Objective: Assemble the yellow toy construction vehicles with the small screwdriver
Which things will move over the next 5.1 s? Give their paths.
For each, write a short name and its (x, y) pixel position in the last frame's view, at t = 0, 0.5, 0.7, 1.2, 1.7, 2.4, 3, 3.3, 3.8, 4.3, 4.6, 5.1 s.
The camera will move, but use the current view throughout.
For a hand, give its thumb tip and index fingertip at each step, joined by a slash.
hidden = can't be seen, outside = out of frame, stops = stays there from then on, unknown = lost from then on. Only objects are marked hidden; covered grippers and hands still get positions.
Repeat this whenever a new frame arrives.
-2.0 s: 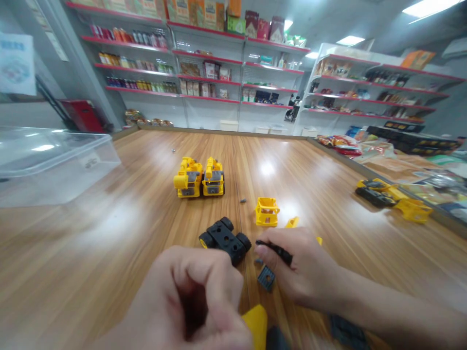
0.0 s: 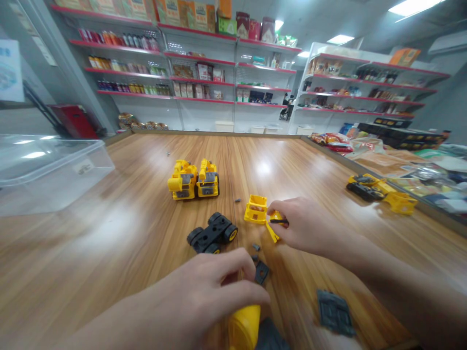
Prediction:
small black screwdriver: (279, 222) (272, 217) (266, 220) (269, 244) (289, 238) (305, 290) (280, 241) (283, 249) (280, 225) (281, 225) (279, 231) (282, 228)
yellow toy truck cab: (256, 210) (255, 210) (256, 217) (242, 230) (229, 216) (223, 212) (224, 208) (224, 207) (239, 225) (240, 224) (233, 222) (243, 232)
yellow mixer drum: (244, 324) (236, 262) (230, 253) (229, 257) stops
yellow drum support bracket: (275, 227) (281, 214) (284, 207) stops
gray cab interior insert: (335, 312) (335, 312) (335, 312) (335, 312) (335, 312) (325, 332) (270, 260) (269, 258) (257, 215) (259, 214) (253, 228) (264, 214)
left hand: (245, 341)/(274, 310) (240, 271)/(249, 261) (238, 260)/(240, 253) (233, 241)/(241, 230) (222, 223)/(217, 228) (212, 209)/(225, 220) (223, 216)/(228, 219) (222, 214)/(226, 220) (235, 225)/(243, 237) (240, 231)/(247, 236) (229, 219)/(239, 228) (242, 244)/(245, 217)
right hand: (276, 223)/(273, 220) (275, 214)/(260, 201) (267, 219)/(255, 204) (254, 247)/(241, 237) (278, 270)/(293, 259) (318, 330)/(328, 303) (269, 267)/(272, 252) (278, 275)/(275, 260) (260, 233)/(252, 204) (259, 231)/(255, 206) (266, 229)/(249, 211) (258, 232)/(258, 209)

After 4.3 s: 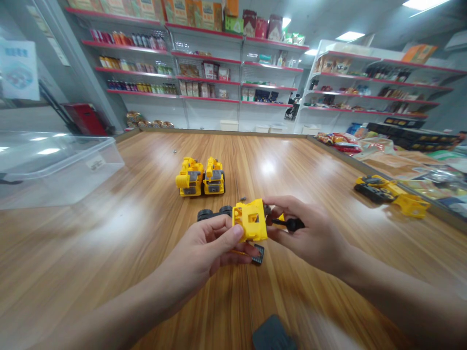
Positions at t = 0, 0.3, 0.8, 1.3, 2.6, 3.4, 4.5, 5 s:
small black screwdriver: (289, 224) (287, 229) (290, 227) (284, 232) hidden hidden (288, 237) (282, 227)
yellow toy truck cab: (250, 221) (242, 219) (253, 228) (247, 226) (250, 227) (241, 227) (244, 224) (247, 222)
gray cab interior insert: (267, 212) (261, 226) (272, 212) (262, 219) (262, 218) (259, 228) (258, 231) (263, 245)
left hand: (248, 228)/(254, 234) (236, 216)/(246, 225) (250, 241)/(252, 214) (248, 241)/(242, 206) (236, 232)/(236, 228) (234, 233)/(228, 238) (243, 227)/(240, 234) (249, 238)/(244, 234)
right hand: (266, 229)/(263, 204) (273, 227)/(257, 208) (265, 230)/(265, 207) (259, 236)/(256, 211) (260, 221)/(257, 228) (258, 220)/(258, 234) (257, 254)/(263, 239) (259, 231)/(264, 235)

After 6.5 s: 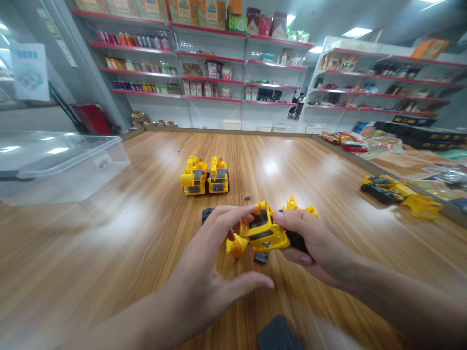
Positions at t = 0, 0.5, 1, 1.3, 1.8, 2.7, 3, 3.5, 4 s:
small black screwdriver: (295, 240) (292, 251) (273, 247) (274, 247) (298, 221) (285, 239) (271, 235) (268, 243) (263, 256)
yellow toy truck cab: (263, 229) (258, 251) (233, 213) (235, 224) (251, 243) (252, 245) (232, 216) (235, 223) (241, 227)
gray cab interior insert: (260, 224) (256, 241) hidden hidden hidden hidden hidden hidden hidden
small gray grille plate: (261, 258) (262, 254) (262, 252) (267, 251) (269, 227) (257, 246) (235, 216) (239, 224) (245, 227)
left hand: (268, 277)/(256, 210) (245, 253)/(266, 227) (227, 221)/(233, 199) (229, 229)/(239, 209) (240, 243)/(254, 230) (243, 245)/(255, 235) (225, 221)/(235, 204) (223, 226)/(237, 216) (233, 228)/(241, 218)
right hand: (273, 215)/(272, 239) (268, 229)/(272, 251) (263, 267)/(262, 249) (268, 255)/(270, 251) (272, 224)/(267, 220) (262, 236)/(262, 227) (261, 237)/(256, 234) (259, 249)/(255, 244) (258, 262)/(253, 256)

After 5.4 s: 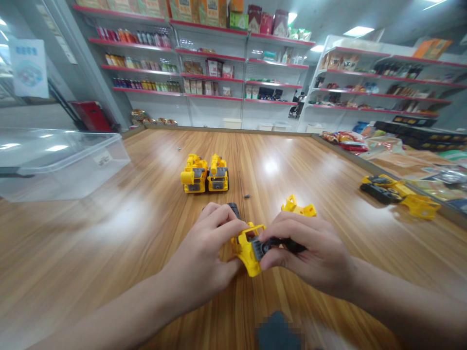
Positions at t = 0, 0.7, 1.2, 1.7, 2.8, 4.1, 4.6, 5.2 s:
small black screwdriver: (287, 244) (275, 239) (280, 239) (279, 241) (280, 243) (274, 244) (268, 242) (277, 249)
yellow toy truck cab: (249, 249) (249, 240) (246, 237) (243, 236) (246, 242) (246, 242) (246, 244) (248, 246)
small gray grille plate: (258, 249) (256, 239) (257, 238) (255, 236) (256, 245) stops
small dark gray screw: (265, 248) (261, 239) (262, 238) (260, 237) (261, 241) hidden hidden (261, 246)
left hand: (238, 248)/(251, 243) (235, 240)/(244, 233) (235, 234)/(245, 225) (233, 234)/(246, 214) (235, 236)/(261, 232) (242, 240)/(263, 235) (240, 240)/(258, 219) (241, 240)/(259, 224)
right hand: (261, 267)/(262, 245) (278, 244)/(264, 238) (276, 244)/(271, 244) (276, 246)/(268, 245) (272, 248)/(265, 245) (273, 249)/(270, 253) (271, 247)/(274, 256) (268, 257)/(273, 259)

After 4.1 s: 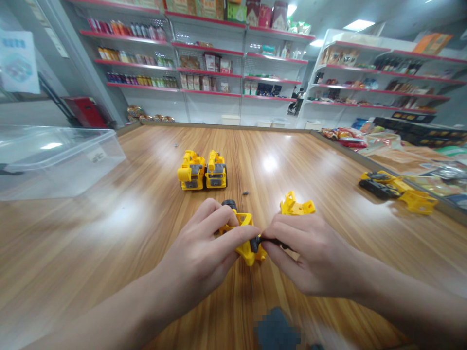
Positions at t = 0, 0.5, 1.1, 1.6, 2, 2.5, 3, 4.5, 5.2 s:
small black screwdriver: (273, 241) (267, 239) (276, 246) (286, 248) (283, 245) (285, 246) (282, 246) (276, 247) (283, 219)
yellow toy truck cab: (244, 239) (244, 242) (246, 243) (249, 245) (247, 243) (244, 241) (245, 239) (230, 218) (232, 205)
yellow mixer drum: (260, 254) (260, 254) (260, 254) (260, 254) (260, 254) (260, 254) (260, 254) (254, 245) (273, 221)
small gray grille plate: (255, 244) (255, 239) (256, 242) (259, 245) (256, 243) (255, 240) (255, 239) (242, 215) (241, 204)
small dark gray screw: hidden hidden (260, 243) (263, 246) (260, 243) hidden hidden (244, 215) (242, 204)
left hand: (240, 237)/(261, 232) (238, 237)/(256, 216) (239, 238)/(258, 221) (238, 240)/(259, 223) (237, 238)/(254, 220) (236, 235)/(254, 221) (234, 236)/(257, 221) (227, 221)/(236, 202) (229, 214)/(232, 193)
right hand: (271, 247)/(268, 250) (269, 244)/(272, 253) (266, 255)/(271, 256) (272, 252)/(272, 254) (271, 252)/(262, 240) (268, 244)/(273, 261) (265, 248)/(278, 270) (260, 252)/(268, 261) (271, 217)/(265, 214)

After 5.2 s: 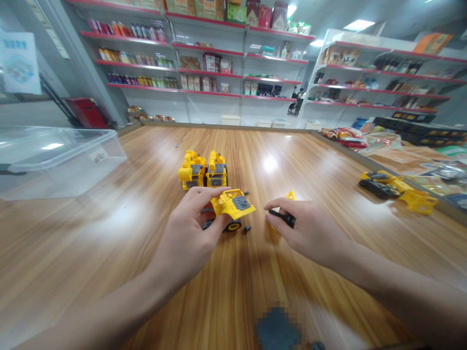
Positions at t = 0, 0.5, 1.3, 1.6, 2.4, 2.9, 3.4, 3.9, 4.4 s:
small black screwdriver: (283, 218) (282, 236) (279, 238) (278, 243) (280, 238) (277, 236) (279, 227) stops
black wheeled toy chassis: (223, 225) (223, 225) (224, 221) (225, 227) (239, 261) (241, 263) (241, 260) (240, 254) (238, 250)
yellow toy truck cab: (233, 204) (246, 233) (257, 239) (261, 240) (251, 241) (250, 244) (253, 241) (257, 241) (259, 241)
small gray grille plate: (242, 203) (247, 244) hidden hidden hidden hidden hidden hidden hidden
small dark gray screw: (243, 203) (248, 246) hidden hidden hidden hidden hidden hidden hidden
left hand: (230, 213)/(233, 192) (229, 224)/(251, 216) (221, 229)/(227, 214) (214, 240)/(227, 217) (225, 264)/(256, 217) (234, 273)/(262, 219) (242, 273)/(256, 214) (233, 259)/(253, 226) (234, 258)/(249, 231)
right hand: (272, 216)/(265, 213) (259, 246)/(256, 229) (254, 249)/(273, 241) (265, 248)/(270, 241) (270, 242)/(257, 234) (269, 239)/(251, 231) (272, 237)/(251, 240) (276, 238)/(256, 243) (278, 238)/(259, 243)

